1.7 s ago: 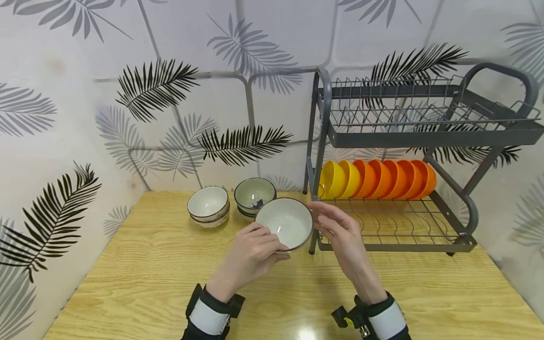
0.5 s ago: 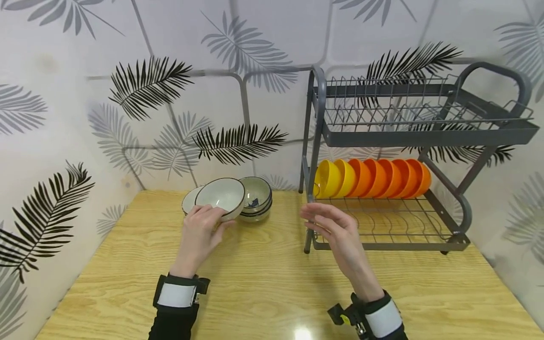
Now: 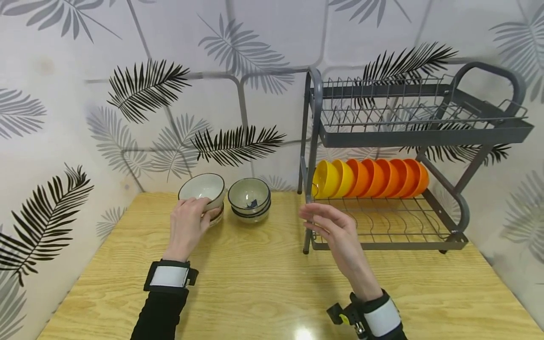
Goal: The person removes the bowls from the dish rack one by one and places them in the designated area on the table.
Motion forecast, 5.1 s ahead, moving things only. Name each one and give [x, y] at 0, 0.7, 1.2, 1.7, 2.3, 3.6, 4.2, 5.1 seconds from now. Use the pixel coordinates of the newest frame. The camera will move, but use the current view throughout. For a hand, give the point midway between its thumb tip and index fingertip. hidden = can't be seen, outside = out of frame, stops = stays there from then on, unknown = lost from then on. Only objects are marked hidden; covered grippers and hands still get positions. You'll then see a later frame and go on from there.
left hand: [221, 206] [221, 207] [221, 209] [221, 209] [238, 202] [264, 215] stops
right hand: [307, 207] [308, 208] [306, 208] [306, 209] [307, 208] [320, 197] [320, 182] [309, 180]

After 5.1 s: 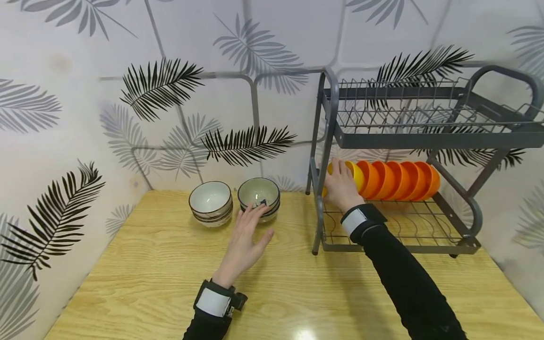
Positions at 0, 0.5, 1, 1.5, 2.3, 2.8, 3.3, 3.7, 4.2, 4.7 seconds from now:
yellow plastic bowl: [334, 179] [334, 179] [334, 179] [335, 178] [337, 171] [341, 169] [353, 183] [335, 212] [318, 235] [312, 240]
right hand: [319, 181] [319, 182] [320, 182] [325, 176] [325, 170] [334, 165] [351, 174] [336, 200] [317, 221] [312, 226]

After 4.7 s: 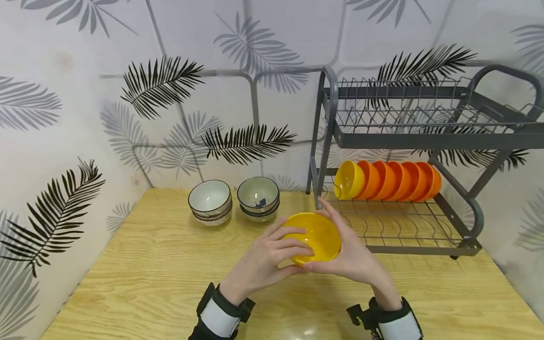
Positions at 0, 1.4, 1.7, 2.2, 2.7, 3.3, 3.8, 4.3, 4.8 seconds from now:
yellow plastic bowl: [310, 240] [273, 232] [248, 231] [215, 238] [203, 241] [201, 241] stops
left hand: [308, 256] [276, 253] [257, 249] [232, 247] [224, 249] [229, 244] [267, 249] stops
right hand: [311, 225] [311, 223] [311, 222] [311, 222] [311, 222] [312, 222] [321, 216] [335, 196] [339, 181]

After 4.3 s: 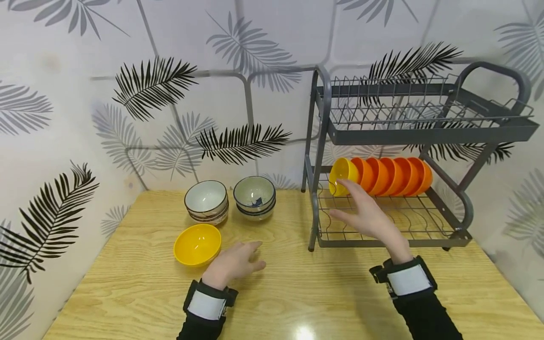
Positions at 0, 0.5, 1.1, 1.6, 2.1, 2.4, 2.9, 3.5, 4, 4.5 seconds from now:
yellow plastic bowl: [343, 178] [343, 178] [343, 177] [343, 177] [343, 177] [342, 175] [342, 172] [338, 163] [344, 163] [345, 172]
right hand: [330, 193] [333, 179] [329, 176] [328, 178] [328, 176] [327, 175] [328, 174] [328, 163] [336, 160] [340, 165]

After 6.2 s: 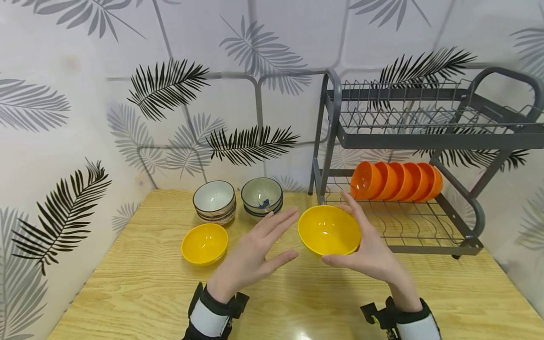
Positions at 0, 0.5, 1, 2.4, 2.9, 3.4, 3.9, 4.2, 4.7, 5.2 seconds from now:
yellow plastic bowl: [330, 232] [319, 240] [315, 244] [262, 223] [226, 214] [195, 227] [203, 236] [205, 239] stops
left hand: [298, 229] [310, 248] [313, 262] [275, 244] [252, 224] [226, 227] [228, 239] [226, 243] [227, 246] [229, 247]
right hand: [329, 218] [320, 225] [318, 228] [314, 229] [316, 226] [320, 223] stops

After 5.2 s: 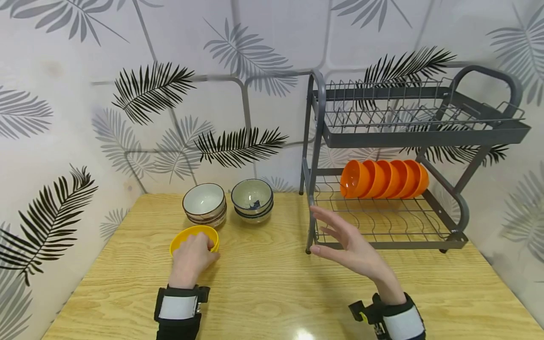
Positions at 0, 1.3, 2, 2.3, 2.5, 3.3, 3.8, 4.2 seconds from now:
left hand: [220, 250] [258, 231] [259, 232] unknown
right hand: [310, 222] [338, 205] [341, 190] [343, 183] [343, 180] stops

